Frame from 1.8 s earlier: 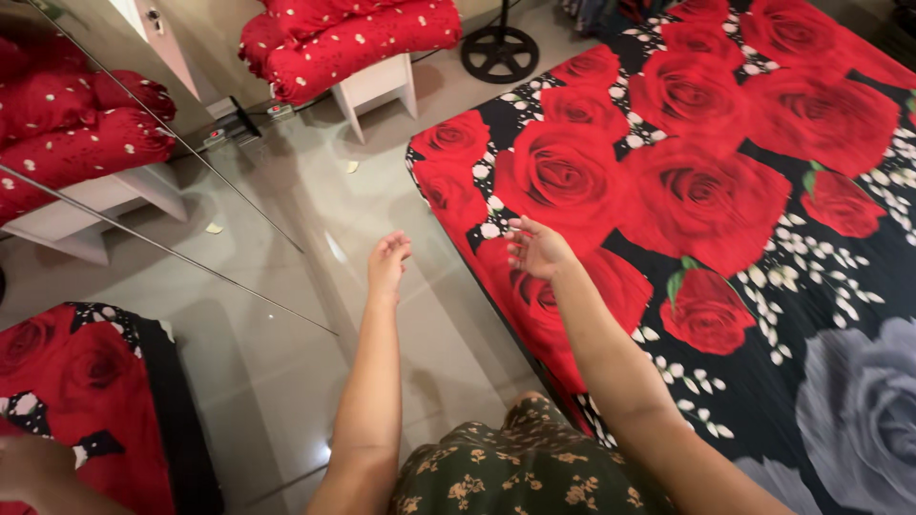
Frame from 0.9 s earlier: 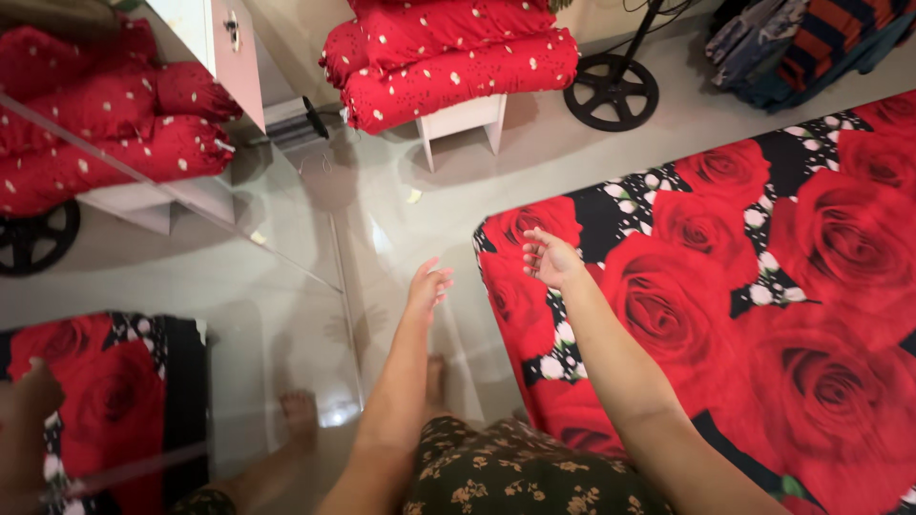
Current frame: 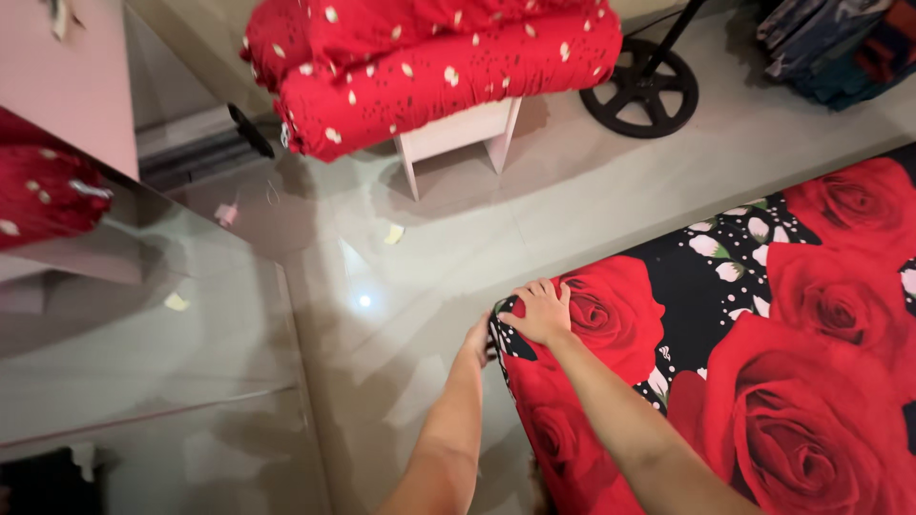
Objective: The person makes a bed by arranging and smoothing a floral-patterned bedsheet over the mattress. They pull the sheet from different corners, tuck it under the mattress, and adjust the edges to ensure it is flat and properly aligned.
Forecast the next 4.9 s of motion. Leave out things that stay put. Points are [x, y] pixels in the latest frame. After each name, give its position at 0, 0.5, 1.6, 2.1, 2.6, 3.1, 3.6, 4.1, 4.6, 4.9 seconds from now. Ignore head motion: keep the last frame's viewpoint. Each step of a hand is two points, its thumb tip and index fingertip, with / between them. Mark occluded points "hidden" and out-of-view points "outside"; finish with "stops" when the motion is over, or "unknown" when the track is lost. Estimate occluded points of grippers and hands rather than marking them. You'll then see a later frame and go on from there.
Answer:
black bedsheet with red and gray roses: [759, 372] [768, 374] outside stops
left hand: [489, 307]/[497, 314] [501, 304]/[517, 324] [462, 267]/[457, 269] [501, 80]/[506, 86] outside outside outside outside outside outside
right hand: [503, 322]/[517, 294] [517, 316]/[539, 283] [543, 288]/[560, 290] [774, 105]/[737, 106] [818, 39]/[781, 45] outside/[892, 77] outside outside outside outside

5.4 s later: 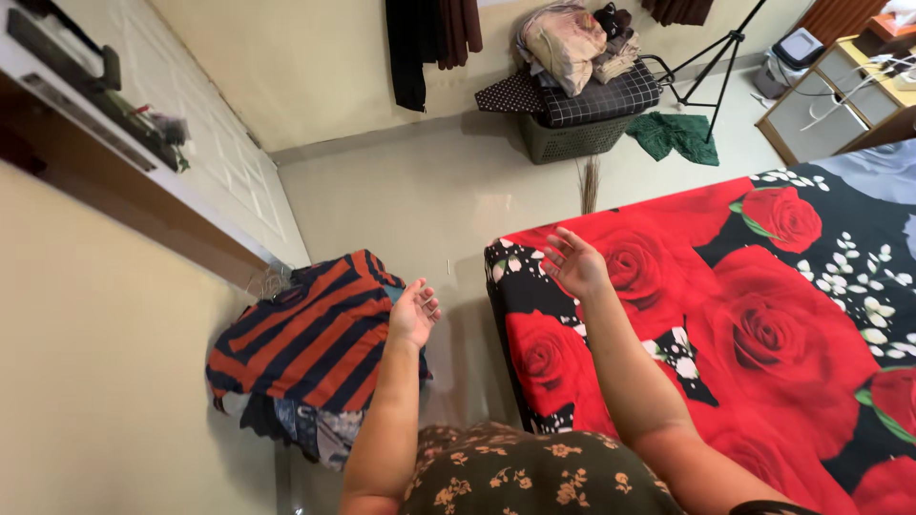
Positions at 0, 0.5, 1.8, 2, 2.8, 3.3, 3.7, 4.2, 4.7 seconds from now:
black bedsheet with red and gray roses: [744, 336] [744, 336] [744, 336] [744, 336] [744, 336] [744, 336] outside outside outside
left hand: [417, 283]/[422, 283] [416, 135]/[420, 137] [715, 17]/[715, 25] [778, 17]/[777, 26] outside outside outside outside outside
right hand: [571, 234]/[559, 231] [546, 137]/[539, 133] [805, 70]/[805, 66] [835, 88]/[837, 83] outside outside outside outside outside

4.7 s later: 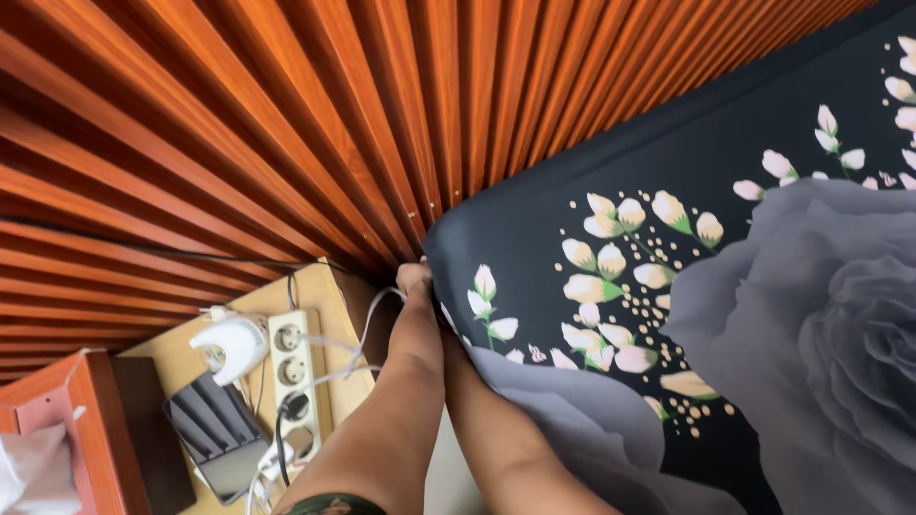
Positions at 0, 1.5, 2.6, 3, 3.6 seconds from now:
black bedsheet with red and gray roses: [716, 286] outside outside outside outside
left hand: [424, 256]/[417, 272] outside outside outside outside
right hand: [426, 288]/[415, 291] outside outside outside outside

